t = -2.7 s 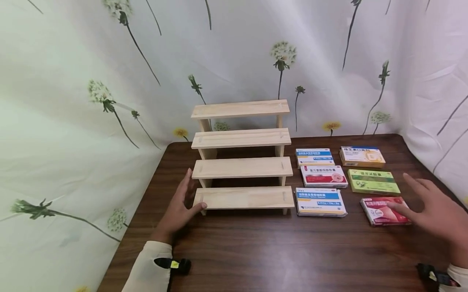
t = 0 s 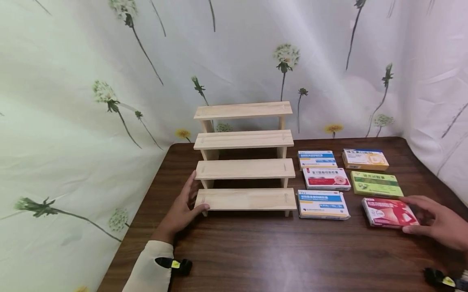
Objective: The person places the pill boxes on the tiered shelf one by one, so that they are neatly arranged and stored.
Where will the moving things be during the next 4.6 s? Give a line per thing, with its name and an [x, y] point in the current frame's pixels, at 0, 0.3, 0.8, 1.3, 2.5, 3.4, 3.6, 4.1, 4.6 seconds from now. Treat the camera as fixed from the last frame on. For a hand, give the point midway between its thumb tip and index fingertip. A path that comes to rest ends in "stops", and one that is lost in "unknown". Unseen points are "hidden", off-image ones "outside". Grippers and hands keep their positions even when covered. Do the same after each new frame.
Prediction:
red pill box: [390, 213] [388, 210] [387, 197] [374, 178] [327, 131] [294, 106] [282, 102] [245, 100] [227, 99]
right hand: [393, 213] [389, 210] [386, 198] [372, 180] [327, 131] [293, 105] [280, 101] [247, 100] [227, 99]

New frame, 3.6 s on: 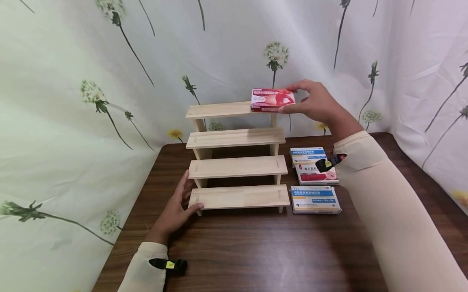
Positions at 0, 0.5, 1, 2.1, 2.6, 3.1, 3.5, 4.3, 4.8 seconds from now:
red pill box: [273, 100] [237, 98] [219, 98] [211, 105] stops
right hand: [271, 99] [238, 98] [219, 98] [211, 103] [212, 105] [218, 101] [225, 105] [273, 147] [301, 165]

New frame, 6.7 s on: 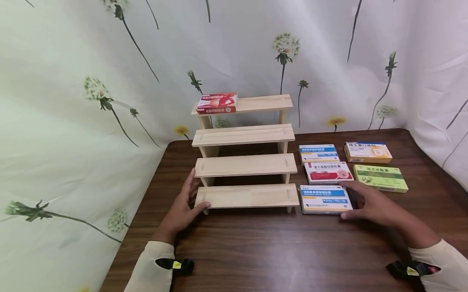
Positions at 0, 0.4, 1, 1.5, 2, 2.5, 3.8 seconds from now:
blue and white pill box: [326, 200] [326, 200] [327, 201] [327, 202] [329, 199] [335, 188] [326, 128]
right hand: [328, 198] [329, 198] [331, 197] [331, 198] [334, 196] [340, 185] [331, 128]

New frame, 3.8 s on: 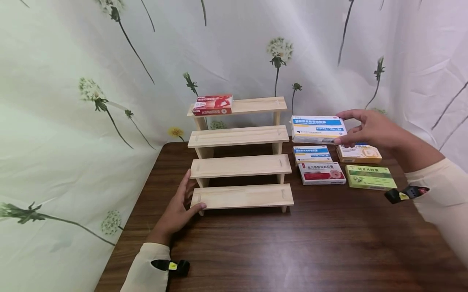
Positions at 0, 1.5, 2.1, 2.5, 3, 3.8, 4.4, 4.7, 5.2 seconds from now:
blue and white pill box: [319, 129] [269, 100] [258, 98] stops
right hand: [324, 129] [272, 100] [261, 98] [260, 100] [259, 101] [280, 97] [292, 123] [298, 138] [308, 154]

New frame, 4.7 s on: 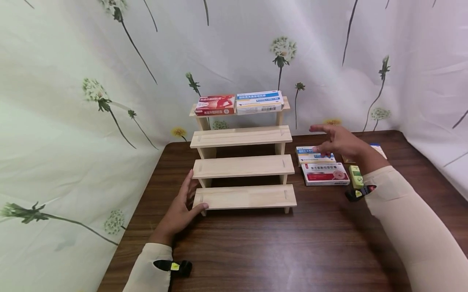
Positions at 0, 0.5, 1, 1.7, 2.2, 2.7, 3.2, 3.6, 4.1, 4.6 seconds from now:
right hand: [301, 138] [311, 155] [323, 161] [326, 167] [327, 170] stops

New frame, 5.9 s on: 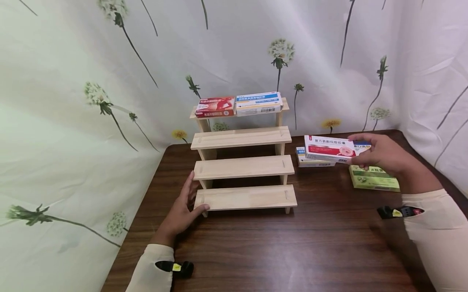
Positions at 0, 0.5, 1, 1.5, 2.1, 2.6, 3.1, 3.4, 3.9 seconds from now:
white pill box with red stripe: [330, 148] [327, 134] [296, 134] [265, 139] [240, 142] [222, 139] [217, 138] stops
right hand: [338, 151] [338, 136] [304, 133] [273, 138] [248, 141] [229, 138] [224, 138] stops

